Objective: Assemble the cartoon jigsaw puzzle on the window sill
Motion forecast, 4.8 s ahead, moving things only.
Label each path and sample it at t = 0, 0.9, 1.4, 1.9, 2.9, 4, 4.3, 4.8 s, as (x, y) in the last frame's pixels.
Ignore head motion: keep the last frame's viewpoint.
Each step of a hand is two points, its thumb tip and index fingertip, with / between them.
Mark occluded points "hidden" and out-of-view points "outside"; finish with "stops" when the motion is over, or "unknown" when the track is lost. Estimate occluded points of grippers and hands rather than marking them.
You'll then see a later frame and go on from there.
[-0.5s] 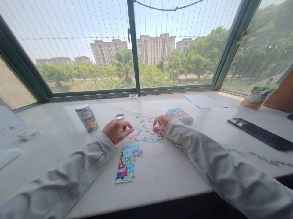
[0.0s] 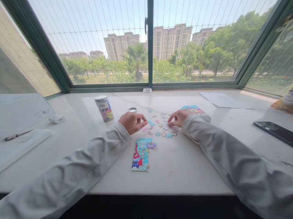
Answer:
turquoise puzzle piece: hidden (156, 132) (153, 137) (152, 139) stops
left hand: (148, 123)/(145, 123) (152, 127)/(149, 128) (153, 138)/(149, 135) (153, 138)/(149, 135) (153, 138)/(149, 135) (146, 125)/(143, 124) (145, 122)/(140, 122) (141, 121)/(134, 125)
right hand: (167, 125)/(169, 122) (154, 131)/(159, 131) (152, 135)/(156, 136) (152, 137)/(156, 137) (152, 139)/(154, 134) (164, 121)/(166, 121) (164, 122)/(165, 122) (165, 125)/(166, 123)

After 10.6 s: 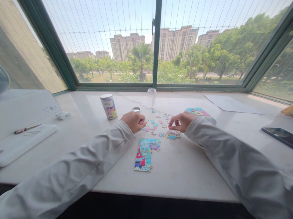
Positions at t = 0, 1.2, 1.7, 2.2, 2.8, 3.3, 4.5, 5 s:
left hand: (145, 123)/(138, 124) (145, 122)/(137, 124) (145, 122)/(137, 124) (145, 123)/(137, 124) (145, 123)/(137, 124) (145, 123)/(137, 124) (142, 117)/(140, 115) (141, 118)/(140, 118)
right hand: (170, 128)/(169, 127) (178, 137)/(177, 132) (172, 138)/(171, 134) (165, 134)/(167, 129) (176, 128)/(178, 124) (175, 126)/(176, 123) (167, 121)/(171, 122) (168, 121)/(172, 123)

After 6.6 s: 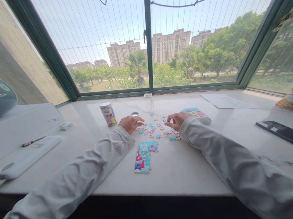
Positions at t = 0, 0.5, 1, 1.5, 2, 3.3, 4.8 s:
multicolored puzzle piece: hidden hidden hidden hidden (174, 129) (177, 130) (164, 132)
left hand: (142, 123)/(143, 121) (144, 124)/(143, 123) (144, 124)/(144, 123) (144, 123)/(144, 122) (146, 124)/(146, 123) (142, 117)/(146, 118) (148, 126)/(147, 126)
right hand: (165, 124)/(169, 124) (165, 124)/(168, 125) (165, 124)/(168, 125) (166, 123)/(169, 124) (174, 120)/(177, 120) (177, 129)/(177, 126) (163, 130)/(164, 130)

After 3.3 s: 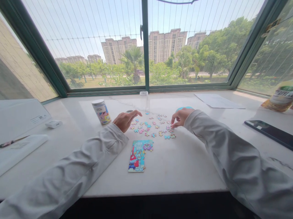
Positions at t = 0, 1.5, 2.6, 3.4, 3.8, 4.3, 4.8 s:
multicolored puzzle piece: (172, 128) (159, 130) (147, 153) (154, 154) (157, 144) (176, 128) (179, 131)
left hand: (138, 115)/(141, 116) (144, 124)/(143, 124) (145, 147)/(137, 142) (144, 147)/(137, 142) (145, 145)/(138, 141) (146, 132)/(139, 133) (145, 131)/(138, 131)
right hand: (172, 127)/(172, 124) (158, 128)/(159, 128) (147, 151)/(148, 150) (150, 152)/(154, 151) (155, 142)/(159, 142) (174, 125)/(176, 125) (177, 120)/(179, 119)

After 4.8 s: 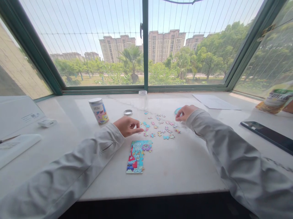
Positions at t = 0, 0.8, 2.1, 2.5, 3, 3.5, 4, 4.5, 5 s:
cartoon reference picture sheet: (181, 111) (181, 111) (181, 111) (181, 111) (186, 115) (188, 108) hidden (152, 108) (147, 107)
left hand: (143, 131)/(137, 132) (143, 130)/(136, 131) (137, 122)/(132, 122) (136, 121)/(132, 121) (136, 121)/(134, 121) (137, 121)/(134, 121) (144, 115)/(146, 114) (143, 113)/(140, 116) (140, 112)/(137, 112)
right hand: (176, 121)/(177, 119) (175, 126)/(176, 123) (159, 124)/(161, 123) (185, 107)/(190, 105) (187, 107)/(191, 109) (201, 94)/(198, 98) (183, 91)/(179, 99) (169, 98)/(173, 97) (161, 109)/(164, 111)

